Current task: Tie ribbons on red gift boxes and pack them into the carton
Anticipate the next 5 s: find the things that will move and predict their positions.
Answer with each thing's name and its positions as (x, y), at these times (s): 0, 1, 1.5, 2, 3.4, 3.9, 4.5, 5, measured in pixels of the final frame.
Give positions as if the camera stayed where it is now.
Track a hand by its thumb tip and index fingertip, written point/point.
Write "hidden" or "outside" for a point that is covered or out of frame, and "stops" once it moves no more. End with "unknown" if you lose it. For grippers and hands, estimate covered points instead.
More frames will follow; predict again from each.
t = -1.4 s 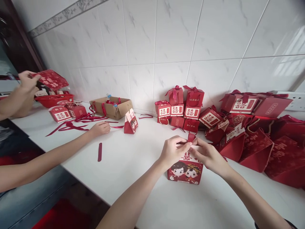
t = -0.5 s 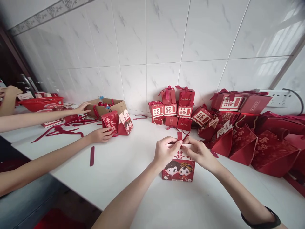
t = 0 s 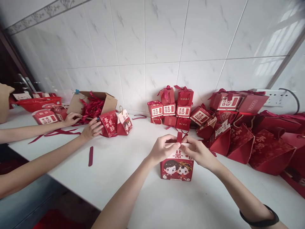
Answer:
cartoon couple gift box with red strap: (177, 164) (179, 166) (182, 160) hidden (183, 167) hidden hidden hidden
left hand: (180, 144)/(180, 143) (181, 145)/(179, 150) (172, 134)/(170, 140) (166, 128)/(174, 136) (158, 125)/(165, 132) (179, 149)/(177, 151) unknown

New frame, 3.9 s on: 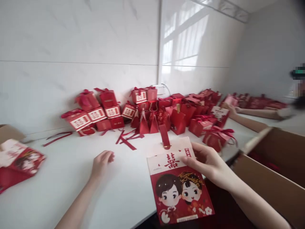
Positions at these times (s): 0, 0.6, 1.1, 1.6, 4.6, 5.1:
cartoon couple gift box with red strap: (179, 181) outside outside outside hidden hidden
left hand: (112, 153)/(112, 155) (210, 178)/(218, 173) (228, 182)/(227, 164) (225, 177)/(226, 170) (233, 184)/(229, 176) unknown
right hand: (180, 161)/(171, 147) outside outside outside unknown

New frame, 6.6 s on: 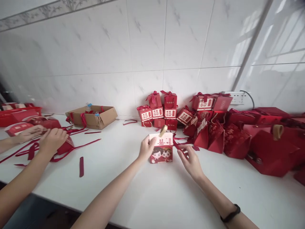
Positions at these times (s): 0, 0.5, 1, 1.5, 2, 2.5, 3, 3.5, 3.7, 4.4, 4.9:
cartoon couple gift box with gold strap: (161, 148) (182, 166) (182, 168) stops
left hand: (155, 138)/(155, 140) (183, 151)/(181, 152) (183, 153)/(181, 157) (183, 153)/(180, 158) (183, 153)/(178, 159) (183, 154)/(180, 159) (183, 155)/(179, 160) (184, 154)/(183, 156) stops
right hand: (179, 150)/(179, 149) (189, 146)/(187, 148) (186, 154)/(190, 150) (187, 153)/(187, 150) (187, 152)/(187, 151) (186, 152)/(187, 151) (184, 151)/(189, 153) (189, 154)/(187, 153) (188, 153)/(186, 152) (187, 152)/(189, 155) (187, 152)/(185, 148)

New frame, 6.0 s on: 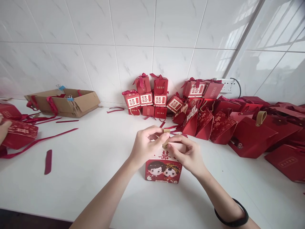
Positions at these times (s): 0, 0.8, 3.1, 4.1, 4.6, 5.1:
cartoon couple gift box with gold strap: (163, 164) (154, 153) (171, 149) (167, 167) (165, 172) (163, 176)
left hand: (169, 133)/(166, 140) (157, 129)/(152, 128) (161, 126)/(168, 134) (159, 127)/(157, 133) (147, 121)/(154, 122) (155, 125)/(153, 131)
right hand: (169, 145)/(167, 145) (160, 149)/(159, 146) unknown

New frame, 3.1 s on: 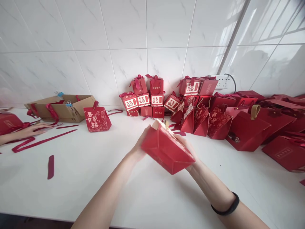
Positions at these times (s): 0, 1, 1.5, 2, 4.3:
cartoon couple gift box with gold strap: (168, 148) (165, 165) (163, 169) (160, 174) hidden
left hand: (157, 125)/(164, 133) (155, 126)/(154, 133) (144, 122)/(150, 122) (151, 125)/(149, 130) unknown

